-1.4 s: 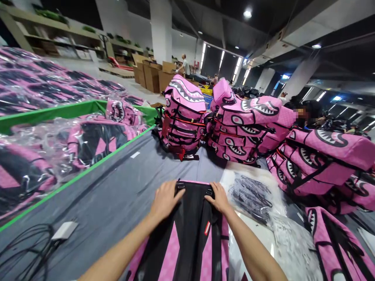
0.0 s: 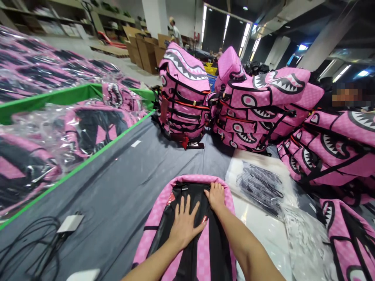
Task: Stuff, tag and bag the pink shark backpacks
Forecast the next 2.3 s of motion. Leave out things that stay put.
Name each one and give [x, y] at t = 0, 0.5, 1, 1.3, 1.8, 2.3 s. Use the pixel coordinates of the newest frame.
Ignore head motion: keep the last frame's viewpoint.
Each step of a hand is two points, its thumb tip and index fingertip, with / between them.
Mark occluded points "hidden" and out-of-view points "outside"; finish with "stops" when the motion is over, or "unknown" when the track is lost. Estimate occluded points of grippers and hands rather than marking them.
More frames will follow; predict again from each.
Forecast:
pink shark backpack: [187, 234] [191, 227] [189, 228] [188, 224] [192, 218] [189, 248]
left hand: [205, 221]/[200, 202] [206, 220]/[199, 202] [207, 216]/[199, 197] [207, 217]/[198, 198] [206, 213]/[197, 198] [198, 212]/[197, 202]
right hand: [207, 190]/[211, 186] [180, 188]/[177, 184] [196, 191]/[190, 182] [192, 184]/[188, 180] [190, 178]/[188, 177] [188, 265]/[188, 244]

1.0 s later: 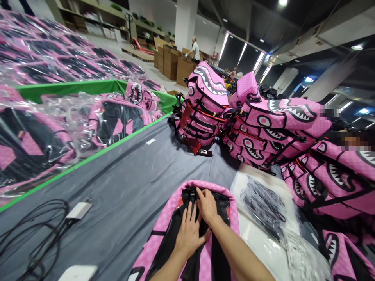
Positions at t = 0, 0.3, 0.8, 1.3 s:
pink shark backpack: [190, 238] [190, 234] [195, 228] [189, 260]
left hand: [210, 228]/[204, 206] [210, 229]/[204, 207] [208, 225]/[202, 207] [203, 222]/[202, 211]
right hand: [202, 199]/[196, 189] [199, 191]/[194, 187] [197, 185]/[195, 184] [188, 280]/[189, 255]

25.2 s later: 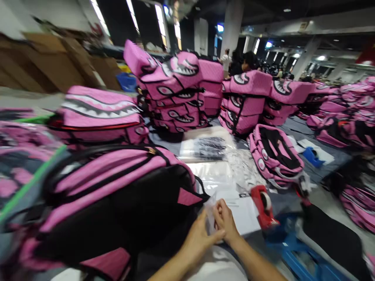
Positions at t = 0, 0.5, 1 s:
small clear plastic bag: [211, 213] [185, 219] [125, 233]

